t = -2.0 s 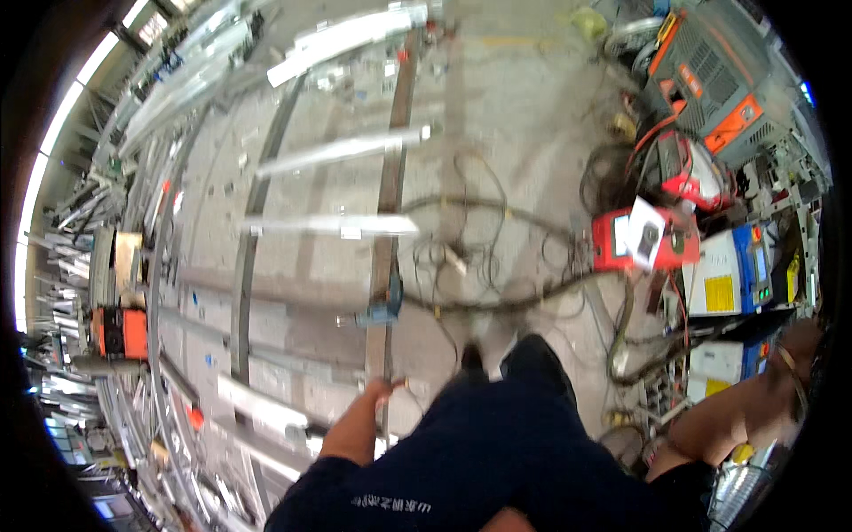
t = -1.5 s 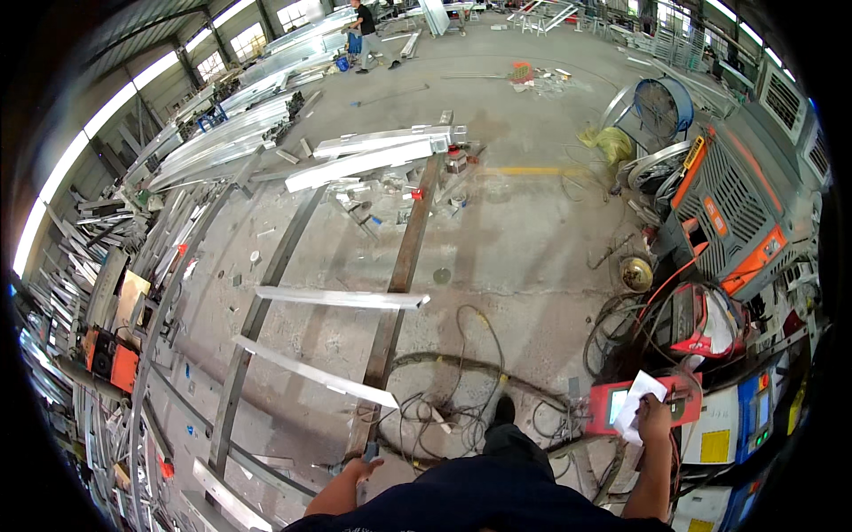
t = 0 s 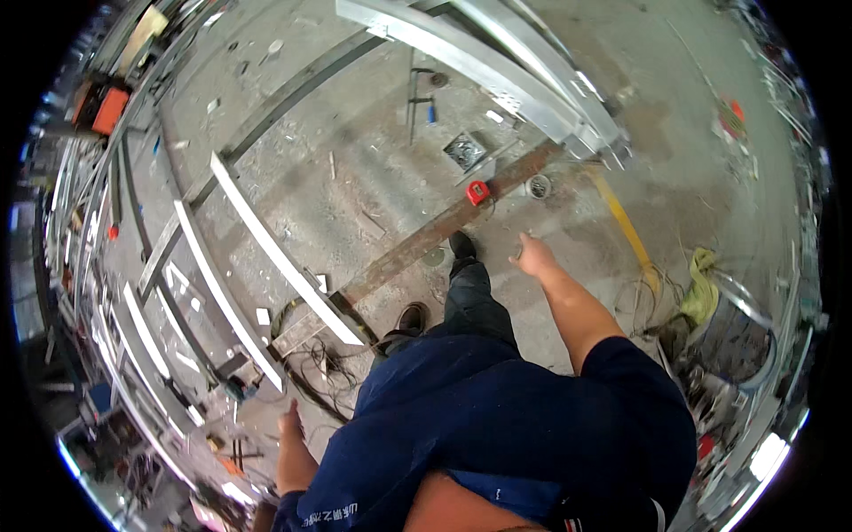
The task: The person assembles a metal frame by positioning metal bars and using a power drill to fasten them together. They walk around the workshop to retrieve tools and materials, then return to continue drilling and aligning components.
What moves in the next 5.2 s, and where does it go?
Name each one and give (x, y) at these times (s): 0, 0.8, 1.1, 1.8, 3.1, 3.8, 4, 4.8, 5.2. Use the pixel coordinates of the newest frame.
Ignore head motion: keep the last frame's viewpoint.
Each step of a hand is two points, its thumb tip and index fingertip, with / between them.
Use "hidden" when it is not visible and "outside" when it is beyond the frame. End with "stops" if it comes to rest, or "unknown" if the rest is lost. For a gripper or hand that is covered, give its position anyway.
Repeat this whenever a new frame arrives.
red tape measure: (478, 193) (463, 216) (449, 247) (325, 365) (226, 454) (201, 466) (197, 463) (208, 482) (204, 473)
small flat metal plate: hidden (437, 460) (466, 451) (430, 479) (296, 521) (229, 495) (210, 480) (193, 475) (193, 449)
left hand: (300, 395)/(302, 406) (439, 454)/(451, 465) (464, 448)/(481, 457) (425, 483)/(437, 476) (294, 520)/(298, 518) (229, 498)/(230, 496) (211, 486)/(211, 483) (190, 481)/(192, 480) (192, 455)/(193, 451)
right hand: (511, 261)/(520, 235) (472, 223)/(466, 208) (453, 254)/(451, 237) (336, 373)/(323, 350) (229, 460)/(225, 445) (204, 468)/(205, 460) (201, 465)/(204, 457) (212, 486)/(215, 482) (208, 476)/(212, 472)

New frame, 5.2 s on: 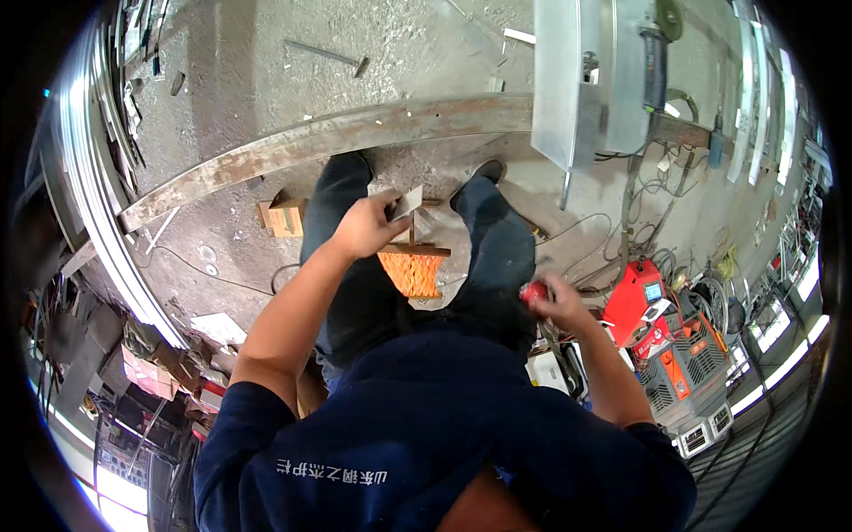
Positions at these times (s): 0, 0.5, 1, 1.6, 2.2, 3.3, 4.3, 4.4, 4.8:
red tape measure: (534, 293) (465, 198) (478, 228) (432, 211) (394, 235) (331, 165) (344, 162) stops
small flat metal plate: (406, 203) (411, 196) (410, 125) (384, 124) (384, 124) (395, 125) (393, 116) (387, 109) (393, 107)
short yellowish pencil: hidden hidden (489, 234) (444, 221) (423, 199) (446, 124) (449, 114) (447, 114) (435, 99)
left hand: (404, 226)/(398, 210) (396, 207)/(399, 192) (397, 147)/(394, 119) (412, 194)/(428, 182) (430, 217)/(424, 182) (363, 129)/(352, 121) (367, 125)/(365, 116) (361, 120)/(357, 115) (368, 117)/(359, 115)
right hand: (527, 303)/(529, 284) (466, 209)/(470, 192) (470, 240)/(485, 213) (430, 229)/(457, 195) (413, 220)/(414, 204) (431, 121)/(439, 108) (431, 109)/(439, 92) (431, 110)/(440, 93) (421, 97)/(429, 82)

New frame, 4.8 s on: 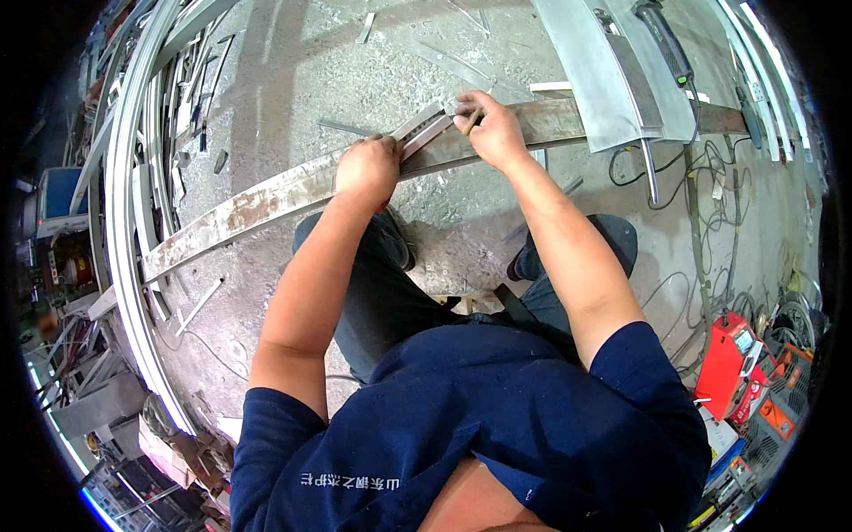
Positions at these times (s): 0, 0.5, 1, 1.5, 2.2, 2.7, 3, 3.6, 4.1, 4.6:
short yellowish pencil: (471, 121) (461, 126) (457, 116) (451, 113) (458, 117) (463, 121) (464, 120) (462, 119) (463, 119) (456, 108)
right hand: (455, 120)/(460, 103) (447, 125)/(453, 108) (446, 112)/(450, 96) (435, 105)/(440, 103) (440, 114)/(443, 102) (444, 121)/(445, 103) (444, 122)/(446, 103) (442, 121)/(442, 103) (440, 118)/(440, 102) (435, 106)/(442, 105)

